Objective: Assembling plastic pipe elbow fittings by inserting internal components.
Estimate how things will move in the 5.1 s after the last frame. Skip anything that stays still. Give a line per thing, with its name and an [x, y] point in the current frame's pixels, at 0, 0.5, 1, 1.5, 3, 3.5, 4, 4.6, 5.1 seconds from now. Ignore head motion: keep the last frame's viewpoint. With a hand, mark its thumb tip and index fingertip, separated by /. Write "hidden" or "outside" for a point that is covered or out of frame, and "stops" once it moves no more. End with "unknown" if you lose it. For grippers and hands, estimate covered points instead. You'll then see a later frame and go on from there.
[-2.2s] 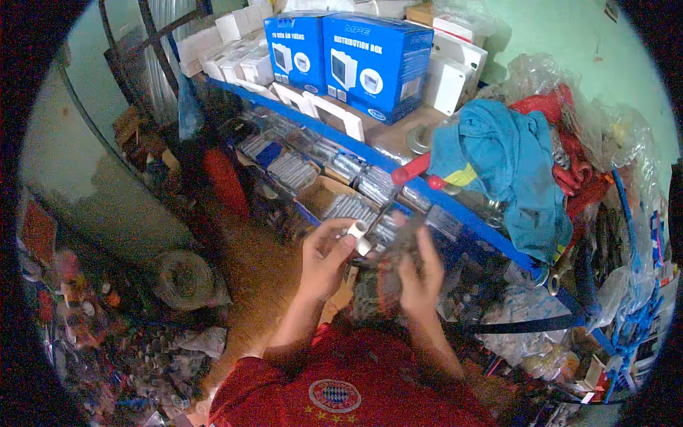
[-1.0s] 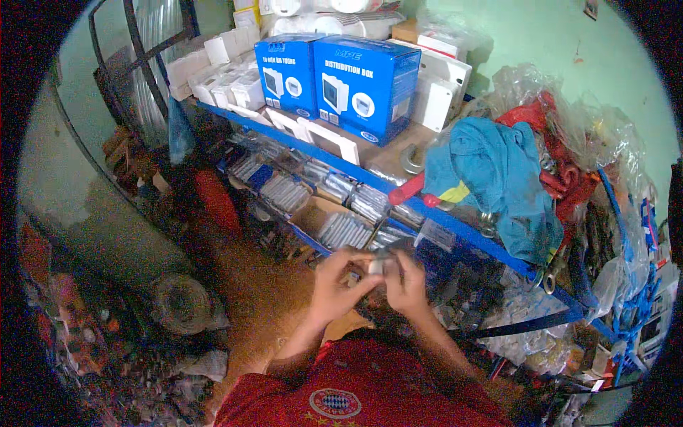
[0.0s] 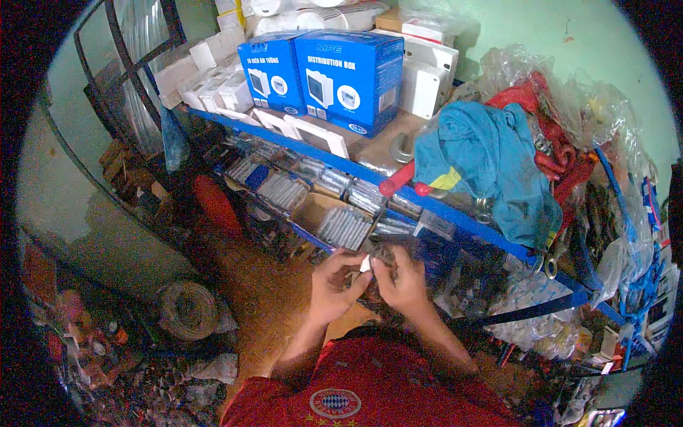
white plastic pipe fitting: [366, 264] [365, 262] [368, 258] [383, 283] [374, 277] [372, 265] [384, 270] [382, 257] [384, 259]
dark dirty rag: [386, 269] [386, 271] [406, 269] [396, 261] [397, 283] [403, 286] [398, 275] [411, 269] [399, 264]
left hand: [370, 276]/[368, 260] [372, 270]/[364, 260] [366, 269]/[352, 266] [384, 290]/[369, 288] [379, 283]/[376, 275] [359, 264]/[357, 260] [378, 273]/[374, 272] [370, 263]/[361, 264] [381, 272]/[368, 275]
right hand: [375, 262]/[383, 248] [376, 264]/[384, 256] [424, 244]/[414, 242] [390, 256]/[385, 247] [379, 289]/[394, 278] [411, 281]/[421, 261] [391, 268]/[394, 263] [438, 249]/[411, 241] [389, 267]/[393, 258]

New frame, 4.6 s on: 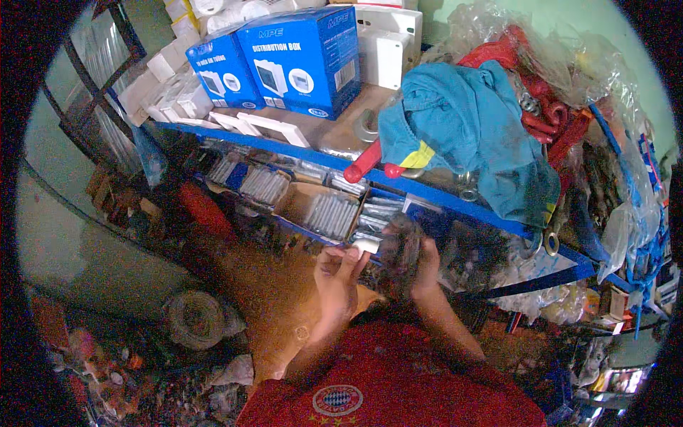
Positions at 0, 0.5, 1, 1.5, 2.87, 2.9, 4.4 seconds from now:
white plastic pipe fitting: [366, 246] [369, 247] [372, 249] [372, 256] [379, 255] stops
left hand: [354, 253]/[345, 255] [368, 261]/[354, 266] [364, 258]/[353, 265] [373, 267]/[358, 271] [375, 267]/[370, 255] stops
right hand: [426, 229]/[396, 224] [376, 254]/[380, 244] [417, 223]/[393, 231] [379, 247]/[388, 246] [400, 229]/[393, 232] [404, 227]/[395, 232] [418, 240]/[400, 237]

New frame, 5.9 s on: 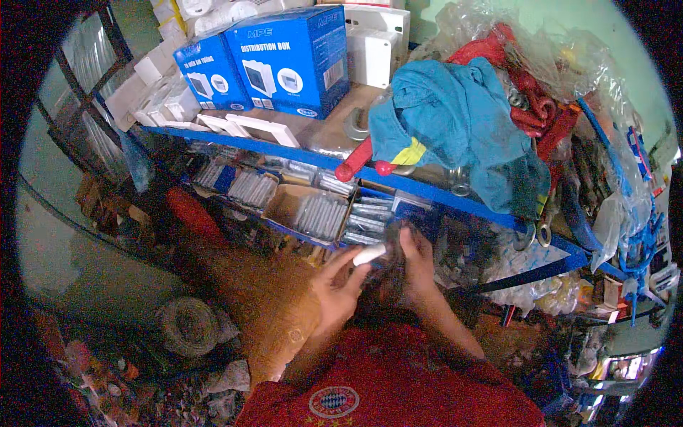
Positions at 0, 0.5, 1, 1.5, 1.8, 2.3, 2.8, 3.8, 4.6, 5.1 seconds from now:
white plastic pipe fitting: [369, 254] [366, 260] [378, 266] [380, 268] [381, 271] [439, 297] [516, 321] [509, 281] hidden hidden
dark dirty rag: [392, 263] [387, 260] [391, 259] [404, 254] [405, 250] [444, 280] [491, 337] [529, 343] [536, 350] [555, 333]
left hand: [368, 268]/[363, 253] [369, 271]/[358, 247] [375, 276]/[370, 258] [377, 279]/[376, 262] [381, 280]/[380, 274] [435, 308]/[433, 303] [516, 324]/[514, 316] [515, 282]/[515, 276] [527, 276]/[525, 276] [565, 299]/[564, 296]
right hand: [407, 227]/[396, 231] [377, 251]/[381, 240] [391, 239]/[391, 233] [384, 258]/[383, 244] [389, 258]/[388, 243] [438, 291]/[438, 277] [488, 334]/[491, 325] [532, 339]/[532, 335] [537, 348]/[538, 342] [559, 336]/[566, 320]

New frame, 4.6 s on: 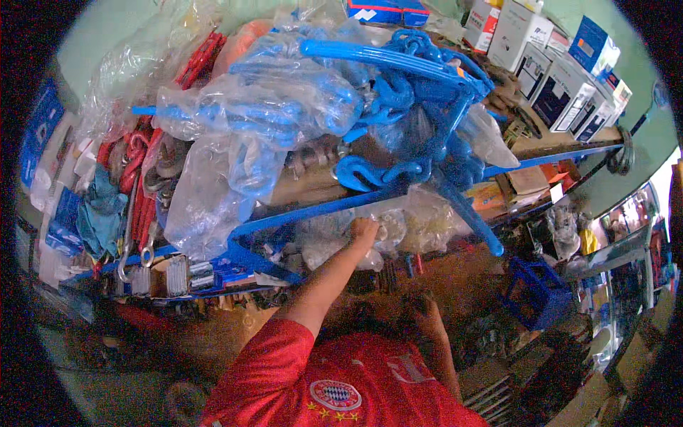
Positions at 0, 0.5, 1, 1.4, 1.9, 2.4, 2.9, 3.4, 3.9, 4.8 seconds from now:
white plastic pipe elbow: hidden [361, 249] [190, 299] [169, 301] [151, 302] [140, 302] [131, 304] [139, 316] [139, 318] [133, 321]
dark dirty rag: [412, 310] [406, 290] [300, 308] [172, 323] [132, 314] [146, 300] [142, 303] [143, 310] [146, 313] [141, 308]
left hand: [372, 229]/[372, 230] [358, 256]/[351, 254] [198, 311]/[175, 301] [178, 331]/[164, 324] [139, 321]/[133, 318] [139, 308]/[136, 304] [133, 312]/[128, 308] [141, 320]/[136, 313] [132, 316]/[135, 309] [123, 315]/[132, 308]
right hand: [411, 307]/[411, 298] [414, 291]/[418, 266] [321, 300]/[310, 277] [169, 329]/[160, 300] [127, 311]/[123, 300] [146, 296]/[135, 279] [133, 292]/[140, 282] [134, 307]/[135, 300] [135, 293]/[139, 293] [132, 296]/[136, 294]

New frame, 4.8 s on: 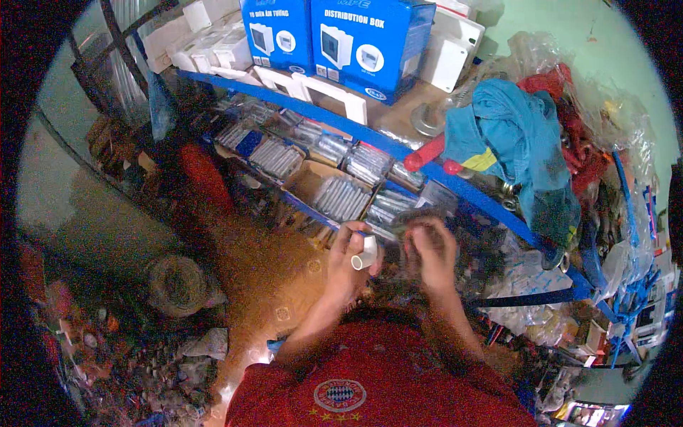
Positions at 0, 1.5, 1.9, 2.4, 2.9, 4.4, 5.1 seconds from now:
white plastic pipe elbow: [366, 254] [381, 272] [376, 271] [387, 257] [386, 255] [397, 256] [397, 259]
dark dirty rag: [412, 254] [421, 267] [423, 267] [417, 271] [416, 261] [423, 265] [420, 267]
left hand: [358, 234]/[370, 232] [379, 255]/[382, 262] [375, 254]/[382, 262] [373, 256]/[391, 248] [383, 256]/[397, 253] [383, 255]/[403, 256] [391, 266]/[403, 262]
right hand: [413, 231]/[410, 229] [411, 248]/[419, 239] [412, 270]/[427, 239] [400, 266]/[412, 251] [402, 257]/[411, 238] [415, 257]/[422, 241] [412, 260]/[415, 247]

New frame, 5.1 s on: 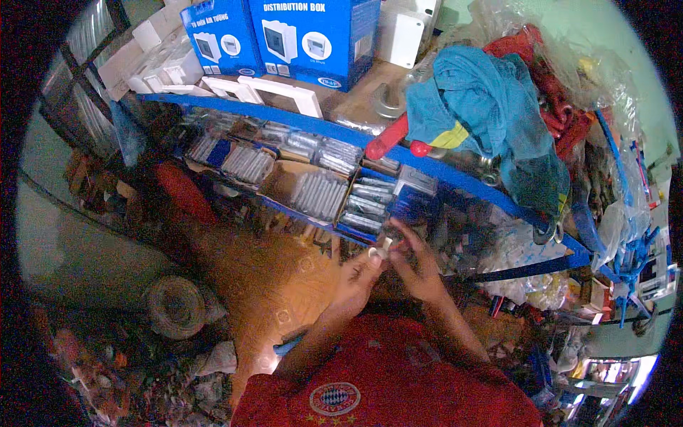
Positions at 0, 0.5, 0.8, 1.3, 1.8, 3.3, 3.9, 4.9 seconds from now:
white plastic pipe elbow: [381, 250] [397, 257] [385, 248] [384, 256] [385, 247] [368, 239] [375, 245] [386, 249]
dark dirty rag: [406, 256] [415, 257] [422, 258] [407, 253] [417, 257] [390, 251] [402, 252] [400, 251]
left hand: [376, 259]/[388, 252] [399, 273]/[398, 242] [392, 267]/[380, 236] [384, 269]/[388, 242] [372, 251]/[383, 250] [352, 245]/[370, 242] [356, 244]/[374, 241] [375, 256]/[375, 254]
right hand: [395, 250]/[397, 236] [423, 230]/[413, 231] [436, 237]/[419, 232] [395, 250]/[407, 237] [407, 243]/[420, 229] [380, 244]/[383, 224] [391, 240]/[389, 225] [393, 226]/[397, 220]

